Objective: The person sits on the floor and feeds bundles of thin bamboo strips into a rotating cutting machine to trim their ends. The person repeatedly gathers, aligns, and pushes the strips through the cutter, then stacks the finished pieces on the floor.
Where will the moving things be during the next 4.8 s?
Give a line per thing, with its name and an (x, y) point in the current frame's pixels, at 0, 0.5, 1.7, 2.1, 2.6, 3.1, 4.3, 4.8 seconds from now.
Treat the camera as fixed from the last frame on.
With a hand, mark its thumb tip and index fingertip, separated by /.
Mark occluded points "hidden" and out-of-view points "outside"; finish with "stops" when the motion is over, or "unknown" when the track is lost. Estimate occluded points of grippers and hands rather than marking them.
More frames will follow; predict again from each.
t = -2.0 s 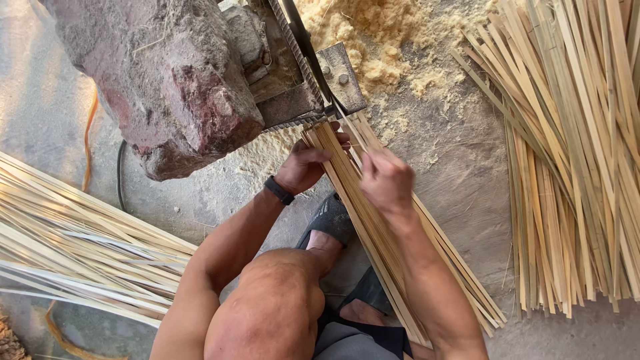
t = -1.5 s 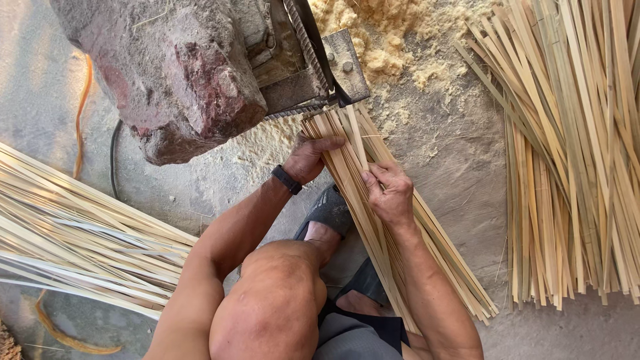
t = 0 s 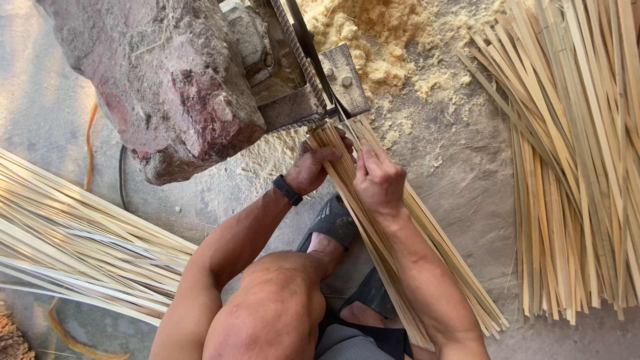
right hand: (360, 153)/(362, 142) (375, 176)/(383, 165) (346, 131)/(346, 128) (372, 173)/(374, 164) (361, 152)/(363, 145) (370, 168)/(372, 159) (351, 138)/(355, 131) (357, 148)/(359, 140)

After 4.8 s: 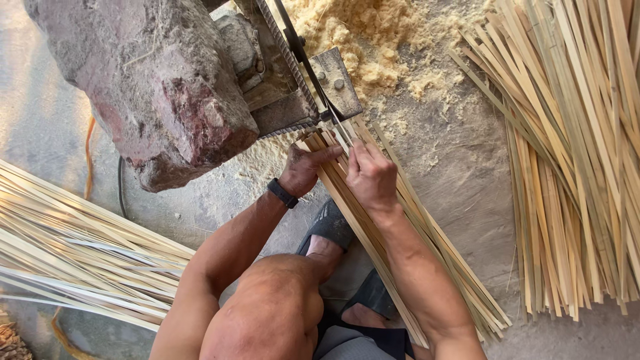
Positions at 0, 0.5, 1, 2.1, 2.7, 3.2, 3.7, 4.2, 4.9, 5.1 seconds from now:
right hand: (352, 150)/(353, 141) (371, 178)/(379, 166) (341, 134)/(345, 127) (365, 173)/(365, 163) (367, 167)/(370, 157) (370, 170)/(371, 161) (354, 146)/(355, 140) (349, 148)/(352, 143) (352, 150)/(354, 145) (340, 135)/(342, 133)

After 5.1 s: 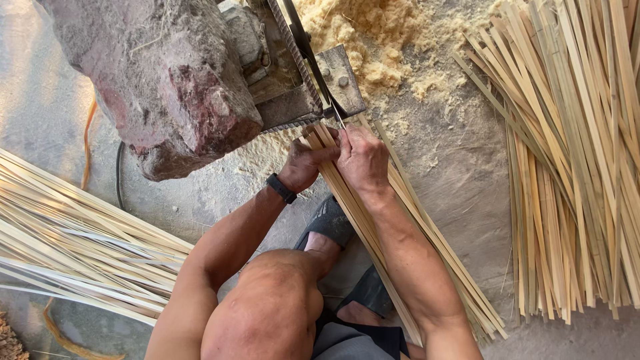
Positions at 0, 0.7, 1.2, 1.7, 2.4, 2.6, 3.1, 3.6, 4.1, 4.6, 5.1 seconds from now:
right hand: (343, 132)/(344, 131) (349, 143)/(350, 135) (366, 167)/(368, 160) (363, 155)/(370, 147) (358, 151)/(359, 148) (369, 181)/(374, 167) (348, 144)/(351, 135) (355, 154)/(358, 146) (367, 184)/(373, 172) (347, 144)/(349, 134) (364, 175)/(366, 164)

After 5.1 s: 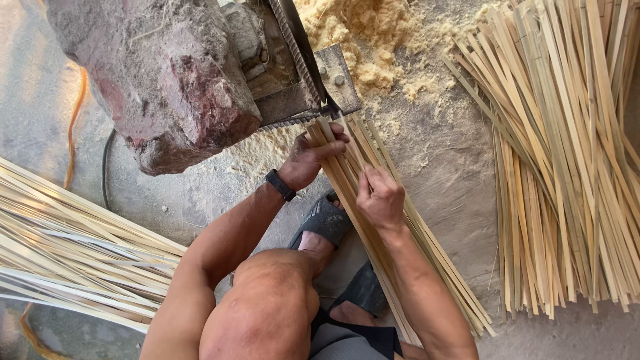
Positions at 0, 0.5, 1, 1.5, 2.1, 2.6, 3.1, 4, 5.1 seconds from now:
right hand: (361, 173)/(362, 162) (359, 154)/(363, 144) (362, 163)/(362, 151) (370, 165)/(366, 156) (346, 138)/(348, 130) (361, 173)/(362, 164) (349, 146)/(350, 140) (345, 137)/(347, 130) (359, 179)/(362, 168)

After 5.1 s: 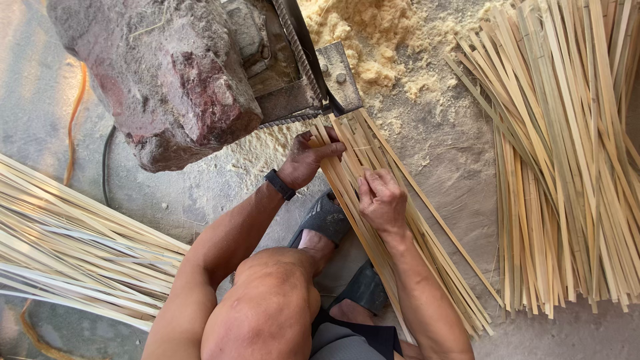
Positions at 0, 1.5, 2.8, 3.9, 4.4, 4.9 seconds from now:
left hand: (341, 147)/(339, 142) (341, 150)/(341, 141) (327, 134)/(333, 129) (332, 166)/(341, 152) (338, 142)/(343, 133) (337, 144)/(338, 143)
right hand: (359, 176)/(361, 166) (358, 177)/(366, 159) (360, 160)/(359, 152) (343, 132)/(344, 121) (360, 166)/(362, 158) (362, 161)/(365, 152)

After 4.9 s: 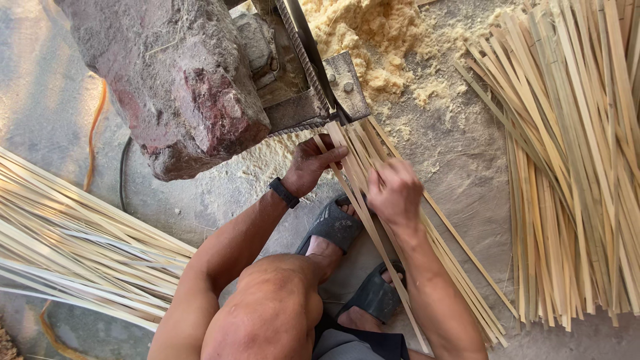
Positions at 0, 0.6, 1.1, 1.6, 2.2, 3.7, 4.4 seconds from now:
bundle of thin bamboo strips: (372, 235) (371, 232) (376, 237) (382, 211) (395, 204) hidden hidden
loose bunch of tan bamboo strips: (425, 234) (425, 234) (425, 234) (425, 234) (425, 234) (463, 220) (457, 244)
left hand: (343, 149)/(345, 148) (342, 152)/(346, 147) (347, 163)/(351, 149) (352, 152)/(359, 148) (343, 173)/(340, 169) (419, 196)/(398, 178) (451, 224)/(453, 192)
right hand: (368, 165)/(372, 157) (350, 142)/(353, 134) (358, 151)/(360, 144) (372, 190)/(378, 175) (377, 183)/(384, 168) (440, 232)/(447, 208) (436, 240)/(452, 221)

